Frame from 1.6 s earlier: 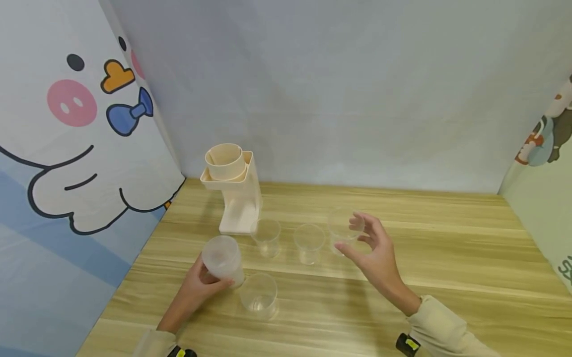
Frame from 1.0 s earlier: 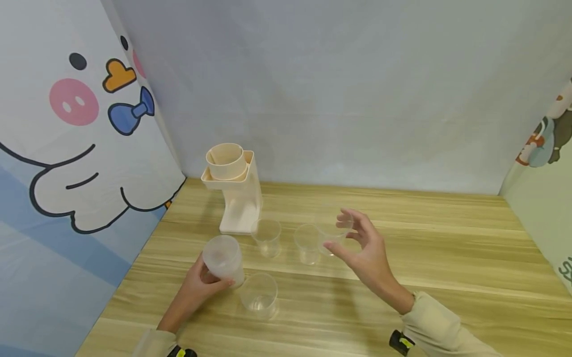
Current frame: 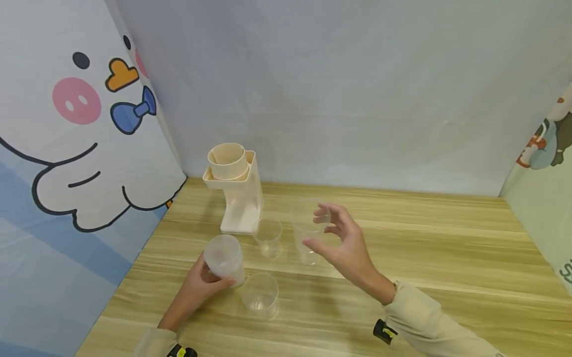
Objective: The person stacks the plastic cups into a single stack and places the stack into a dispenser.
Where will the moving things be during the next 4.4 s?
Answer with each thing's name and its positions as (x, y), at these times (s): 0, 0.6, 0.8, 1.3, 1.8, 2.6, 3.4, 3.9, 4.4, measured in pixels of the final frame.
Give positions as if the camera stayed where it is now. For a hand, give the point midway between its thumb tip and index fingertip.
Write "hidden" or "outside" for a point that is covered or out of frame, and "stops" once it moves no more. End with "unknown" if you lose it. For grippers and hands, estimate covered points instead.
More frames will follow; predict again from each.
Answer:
clear plastic cup: (311, 223) (293, 222) (286, 222) (272, 222) (254, 223) (228, 224) (217, 234) (217, 244) (220, 251)
right hand: (307, 219) (292, 218) (285, 217) (270, 218) (254, 218) (232, 215) (219, 225) (221, 234) (222, 240)

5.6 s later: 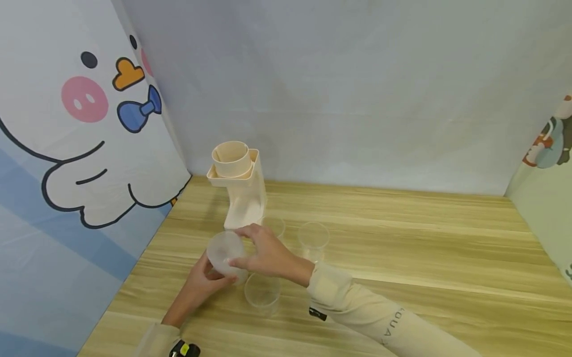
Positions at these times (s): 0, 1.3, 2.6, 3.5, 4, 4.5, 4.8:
clear plastic cup: (264, 294) (264, 294) (264, 292) (265, 280) (268, 263) (263, 252) (257, 245)
right hand: (231, 243) (258, 261) (264, 281) (265, 268) (270, 251) (265, 239) (260, 233)

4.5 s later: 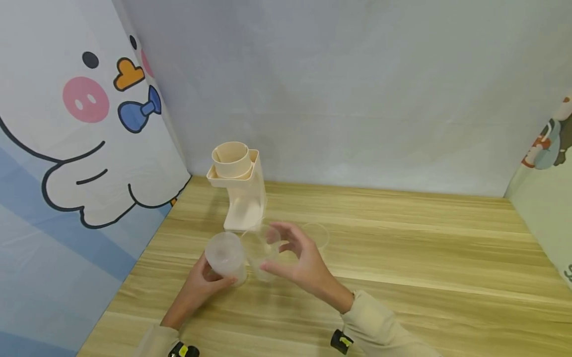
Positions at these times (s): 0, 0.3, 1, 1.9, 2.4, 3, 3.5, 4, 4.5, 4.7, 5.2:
clear plastic cup: (262, 252) (257, 245) (243, 233) (222, 225) (220, 236) (222, 245) (225, 252) (226, 254) (226, 255) hidden hidden
right hand: (265, 240) (260, 233) (247, 222) (226, 216) (223, 225) (224, 233) (226, 240) (228, 241) (236, 244) (245, 243) (266, 237)

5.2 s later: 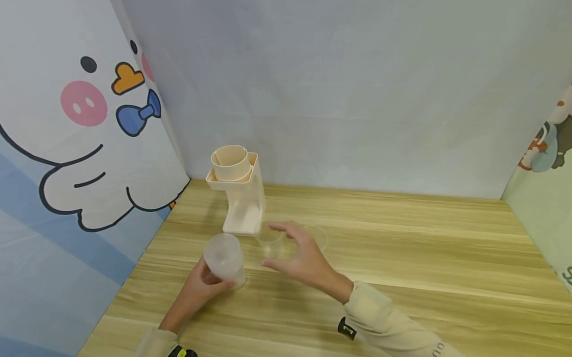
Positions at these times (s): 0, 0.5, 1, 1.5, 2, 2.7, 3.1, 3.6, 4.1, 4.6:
clear plastic cup: (316, 240) (316, 240) (316, 240) (316, 240) (312, 244) (311, 244) (309, 243) (305, 238) (300, 235) (286, 232)
right hand: (264, 240) (283, 238) (301, 236) (310, 234) (309, 239) (307, 237) (305, 235) (302, 229) (298, 224) (286, 220)

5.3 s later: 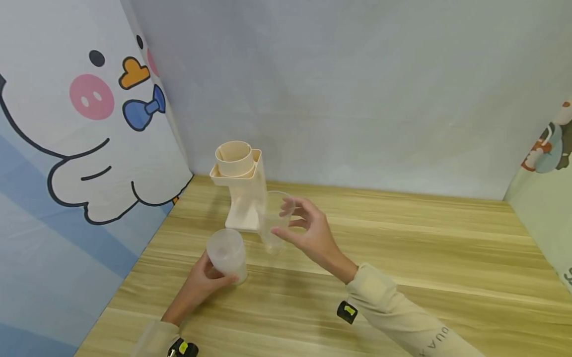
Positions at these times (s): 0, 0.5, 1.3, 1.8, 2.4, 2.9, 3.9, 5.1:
clear plastic cup: (275, 217) (259, 215) (231, 216) (224, 224) (222, 237) (223, 246) (226, 252) hidden
right hand: (275, 212) (261, 208) (237, 209) (228, 216) (227, 227) (227, 233) (229, 240) (258, 227)

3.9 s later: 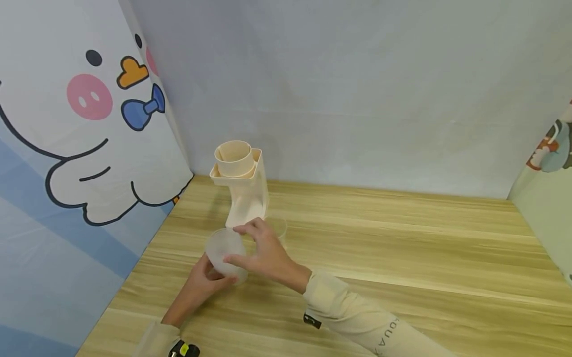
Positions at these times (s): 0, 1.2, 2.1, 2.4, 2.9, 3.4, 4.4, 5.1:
clear plastic cup: (277, 230) (277, 230) (277, 230) (271, 238) (270, 236) (269, 234) (263, 230) (247, 233)
right hand: (229, 241) (258, 227) (270, 225) (272, 225) (271, 224) (272, 222) (267, 214) (261, 206)

